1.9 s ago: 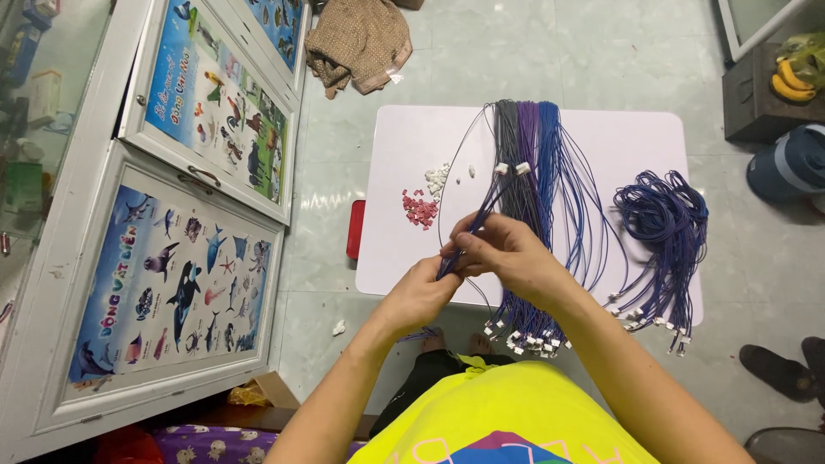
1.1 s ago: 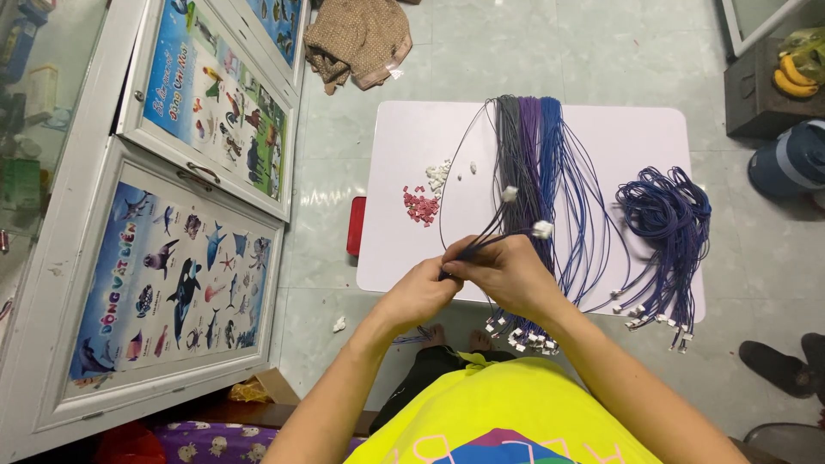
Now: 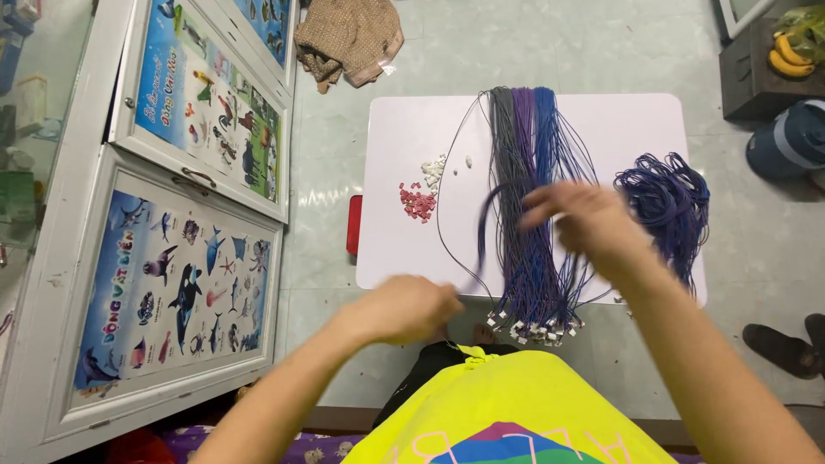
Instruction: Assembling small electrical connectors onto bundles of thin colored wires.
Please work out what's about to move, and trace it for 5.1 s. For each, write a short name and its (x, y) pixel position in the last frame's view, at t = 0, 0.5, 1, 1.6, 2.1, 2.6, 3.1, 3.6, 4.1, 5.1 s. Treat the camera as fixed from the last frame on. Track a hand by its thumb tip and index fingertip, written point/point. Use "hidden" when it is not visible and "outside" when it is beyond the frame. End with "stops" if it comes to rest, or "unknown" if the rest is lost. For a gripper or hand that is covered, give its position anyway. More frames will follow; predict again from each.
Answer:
blue-purple wire set with white plugs: (487, 213) (480, 247) (472, 256) (475, 247) (699, 179) (662, 180) hidden hidden hidden hidden
blue-purple wire set with white plugs: hidden hidden hidden hidden hidden hidden hidden hidden (546, 299) (574, 249)
left hand: (446, 316)/(441, 306) (473, 262)/(477, 249) (461, 252)/(471, 251) (433, 219)/(442, 207) (470, 236)/(477, 234) (486, 284)/(478, 280) (519, 294)/(507, 293) (530, 299)/(523, 294) (536, 292)/(545, 277) (513, 245)/(508, 259)
right hand: (558, 183)/(535, 204) (498, 250)/(495, 279) (489, 252)/(487, 265) (507, 255)/(498, 268) (707, 177)/(694, 181) (661, 187)/(688, 168) (562, 299)/(577, 308) (550, 305)/(556, 308) (539, 316)/(551, 318) (823, 333)/(781, 338)

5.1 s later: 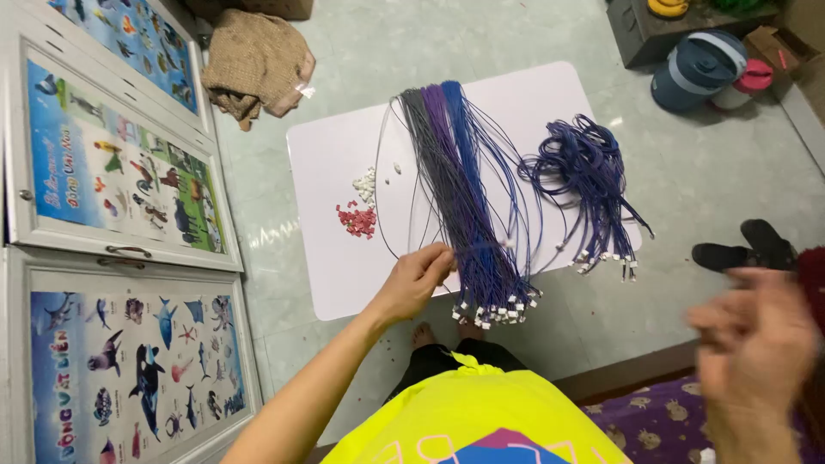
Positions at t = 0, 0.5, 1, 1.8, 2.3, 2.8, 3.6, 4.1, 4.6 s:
blue-purple wire set with white plugs: (516, 249) (565, 274) (538, 339) (513, 385) (319, 330) outside (391, 280) (433, 216) (456, 222)
small white connector: (388, 179) (388, 179) (388, 179) (388, 179) (388, 179) (388, 179) (363, 212) (399, 243) (401, 243)
left hand: (456, 260)/(456, 273) (475, 257)/(478, 249) (444, 357)/(450, 355) (313, 377)/(325, 363) (16, 415)/(25, 411) outside (311, 280)/(312, 282) (380, 262)/(374, 269) (388, 261)/(378, 271)
right hand: (743, 280)/(711, 293) (707, 289)/(703, 315) (774, 305)/(728, 305) unknown

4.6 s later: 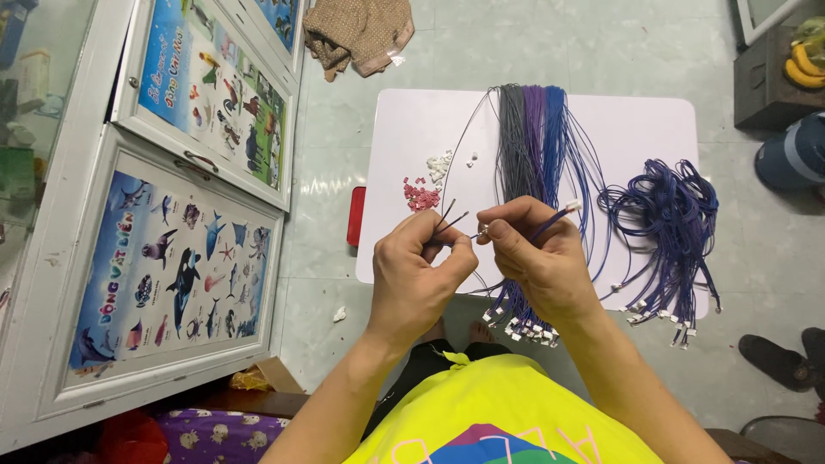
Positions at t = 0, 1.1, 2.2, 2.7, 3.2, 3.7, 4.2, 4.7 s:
blue-purple wire set with white plugs: (544, 226) (543, 238) (548, 244) (546, 248) (545, 253) (544, 259) (537, 259) (449, 273)
small white connector: (482, 229) (473, 236) (483, 239) (478, 241) (481, 245) (480, 254) (475, 257) (468, 262)
left hand: (464, 243)/(450, 250) (465, 242)/(452, 250) (466, 243)/(454, 247) (466, 245)/(461, 251) (457, 252)/(459, 247) (457, 255)/(456, 258) (457, 261)/(454, 264) (438, 235)/(441, 240)
right hand: (498, 228)/(487, 221) (488, 234)/(477, 229) (499, 234)/(487, 228) (494, 238)/(482, 231) (498, 242)/(484, 235) (495, 249)/(481, 242) (488, 252)/(475, 247) (478, 257)/(468, 254)

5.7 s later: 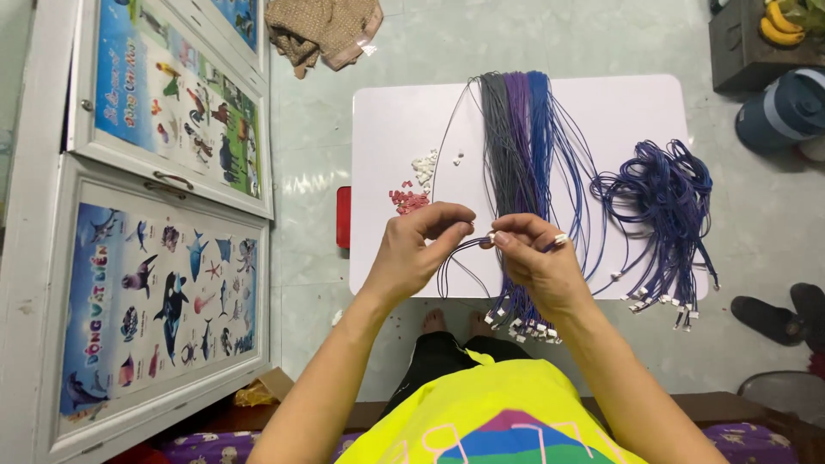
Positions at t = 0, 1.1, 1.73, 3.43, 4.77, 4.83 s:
blue-purple wire set with white plugs: (462, 249) (468, 271) (474, 268) (451, 273) (493, 263) (489, 271)
small white connector: (494, 237) (510, 258) (498, 254) hidden hidden hidden
left hand: (463, 229)/(468, 217) (503, 270)/(502, 260) (486, 263)/(490, 253) (139, 314)/(152, 331) (459, 284)/(477, 303) (457, 286)/(468, 304)
right hand: (501, 237)/(495, 228) (516, 256)/(499, 262) (511, 255)/(499, 253) (800, 145)/(789, 150) (527, 242)/(514, 245) (521, 250)/(513, 260)

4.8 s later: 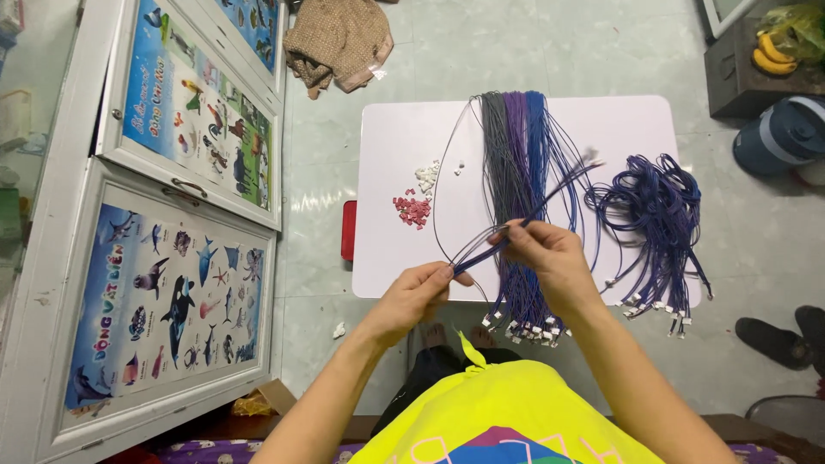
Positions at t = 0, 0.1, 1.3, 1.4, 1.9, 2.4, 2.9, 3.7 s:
blue-purple wire set with white plugs: (483, 251) (480, 260) (498, 262) (495, 275) (487, 290) (518, 264) (641, 188) hidden
left hand: (449, 270)/(467, 289) (448, 273)/(459, 292) (482, 285)/(480, 278) (493, 288)/(479, 283) (480, 288)/(476, 244) (449, 249)/(453, 225) (464, 289)/(463, 282) (481, 288)/(492, 271)
right hand: (515, 232)/(504, 236) (511, 241)/(504, 252) (515, 245)/(511, 280) (511, 259)/(517, 294) (498, 265)/(497, 285) (551, 260)/(538, 267) (633, 194)/(649, 191) (523, 321)/(521, 313)

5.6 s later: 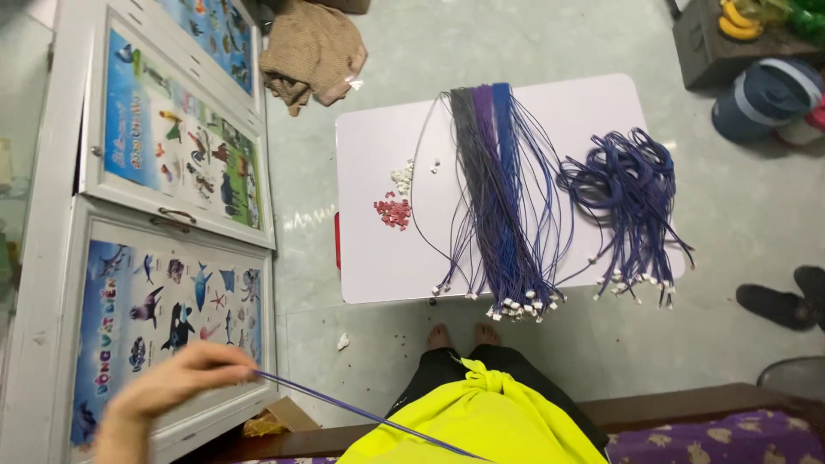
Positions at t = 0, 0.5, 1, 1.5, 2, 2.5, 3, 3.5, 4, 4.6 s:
blue-purple wire set with white plugs: (367, 414) (295, 402) (181, 383) (392, 382) (394, 373) (376, 279) (379, 258) (365, 252) (386, 265) (403, 261)
small white connector: (434, 169) (434, 169) (434, 169) (434, 169) (434, 169) (434, 169) (432, 158) (402, 234) (416, 246) (425, 248)

